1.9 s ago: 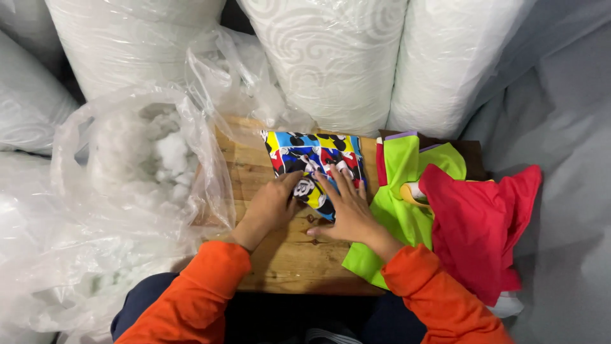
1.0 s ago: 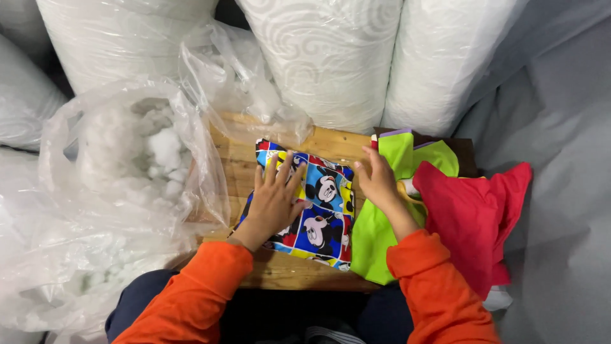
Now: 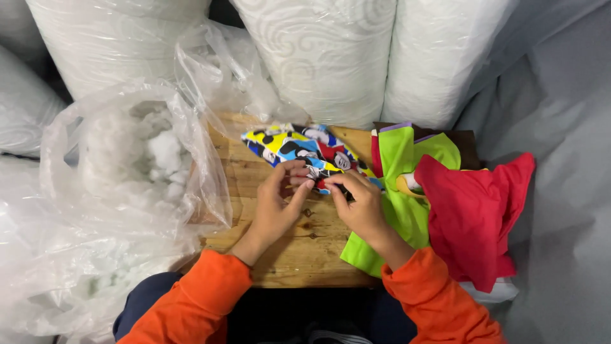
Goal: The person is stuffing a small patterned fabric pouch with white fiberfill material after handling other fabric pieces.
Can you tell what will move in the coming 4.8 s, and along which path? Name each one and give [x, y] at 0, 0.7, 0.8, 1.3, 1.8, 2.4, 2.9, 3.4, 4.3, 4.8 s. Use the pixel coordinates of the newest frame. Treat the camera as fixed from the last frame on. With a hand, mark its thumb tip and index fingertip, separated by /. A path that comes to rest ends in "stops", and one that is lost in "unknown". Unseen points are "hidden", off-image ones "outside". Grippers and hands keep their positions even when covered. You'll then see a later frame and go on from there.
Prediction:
Mickey Mouse patterned fabric pouch: [307, 158] [309, 162] [310, 162] [313, 163] [319, 169] [318, 169] [313, 169] [328, 178] [329, 210] [328, 206]
left hand: [313, 184]/[304, 162] [318, 191]/[311, 190] [306, 182]/[302, 183] [317, 189]/[313, 177] [322, 217]/[325, 201] [320, 212]/[323, 204] [290, 181]/[296, 170] [272, 166]/[275, 154] [317, 196]/[318, 188] [293, 179]/[299, 169]
right hand: [326, 184]/[323, 181] [329, 188]/[321, 188] [337, 186]/[332, 185] [340, 196]/[336, 191] [336, 208]/[334, 203] [334, 210]/[334, 206] [358, 198]/[359, 201] [396, 192]/[401, 190] [327, 198]/[328, 201] [402, 171]/[400, 174]

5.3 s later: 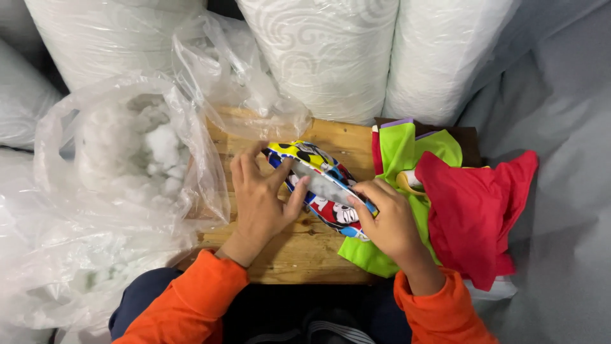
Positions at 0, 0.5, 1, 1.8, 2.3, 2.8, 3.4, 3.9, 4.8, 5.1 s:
Mickey Mouse patterned fabric pouch: [323, 189] [337, 189] [315, 195] [325, 193] [312, 186] [319, 195] [318, 195] [316, 190] [321, 199] [321, 195]
left hand: [305, 177]/[292, 163] [307, 193]/[312, 164] [306, 178]/[297, 146] [316, 178]/[311, 176] [294, 164]/[304, 176] [300, 185]/[301, 173] [297, 177]/[297, 165] [302, 185]/[306, 161] [310, 173]/[304, 168] [312, 173]/[311, 170]
right hand: [353, 198]/[351, 191] [375, 173]/[369, 170] [347, 173]/[347, 175] [370, 173]/[363, 170] [354, 173]/[351, 177] [368, 164]/[371, 156] [313, 220]/[319, 206] [305, 244]/[324, 214] [364, 190]/[343, 170] [351, 178]/[346, 175]

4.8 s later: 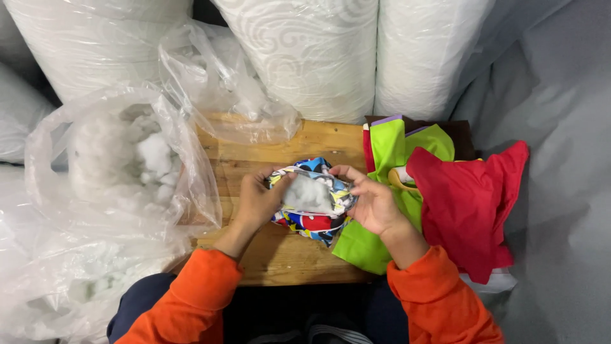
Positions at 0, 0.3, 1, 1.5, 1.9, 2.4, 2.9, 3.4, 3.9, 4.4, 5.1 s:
Mickey Mouse patterned fabric pouch: [311, 201] [312, 197] [311, 196] [304, 196] [299, 199] [301, 189] [296, 192] [296, 183] [287, 181] [268, 183] [267, 182]
left hand: [299, 175]/[294, 170] [301, 175]/[300, 172] [300, 186]/[296, 171] [281, 203]/[280, 181] [279, 198]/[284, 170] [297, 192]/[279, 195] [291, 215]/[284, 209] [297, 213]/[280, 186] [267, 178]/[269, 176] [261, 210]/[269, 186] [143, 123]/[151, 119]
right hand: [353, 190]/[333, 172] [342, 179]/[337, 176] [351, 179]/[354, 170] [300, 245]/[307, 211] [291, 236]/[308, 212] [297, 242]/[310, 213] [294, 233]/[302, 192] [301, 207]/[310, 180] [295, 204]/[305, 180] [268, 212]/[281, 182] [145, 175]/[141, 165]

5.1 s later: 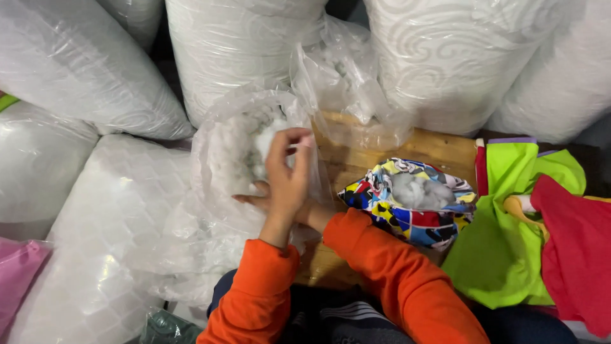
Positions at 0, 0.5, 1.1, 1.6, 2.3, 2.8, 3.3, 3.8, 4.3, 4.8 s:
Mickey Mouse patterned fabric pouch: [412, 204] [412, 204] [412, 204] [411, 223] [423, 225] [438, 239] [435, 252] [448, 254] [436, 243] [438, 231]
handful of white fiberfill: hidden [290, 191] [426, 214] [426, 242] [425, 226] [430, 221] [443, 229] [456, 227] [444, 223] [439, 218]
left hand: [306, 137]/[309, 132] [383, 200]/[381, 194] [432, 271]/[415, 177] [407, 229]/[409, 215] [406, 230]/[413, 204] [421, 233]/[413, 198] [433, 250]/[428, 242] [443, 242]/[451, 231] [428, 256]/[447, 244] [417, 251]/[413, 242]
right hand: [285, 181]/[283, 171] [315, 185]/[319, 170] [405, 219]/[421, 202] [433, 261]/[427, 243] [435, 262]/[438, 236] [435, 259]/[437, 247] [461, 259]/[449, 251] [470, 261]/[460, 242] [453, 245]/[454, 244] [442, 276]/[437, 244]

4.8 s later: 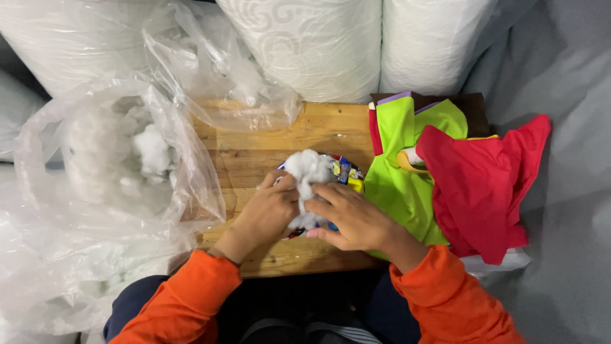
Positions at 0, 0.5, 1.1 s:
handful of white fiberfill: [308, 183] [321, 186] [301, 188]
right hand: [308, 237]/[304, 207] [329, 229]/[332, 212] [317, 240]/[313, 212]

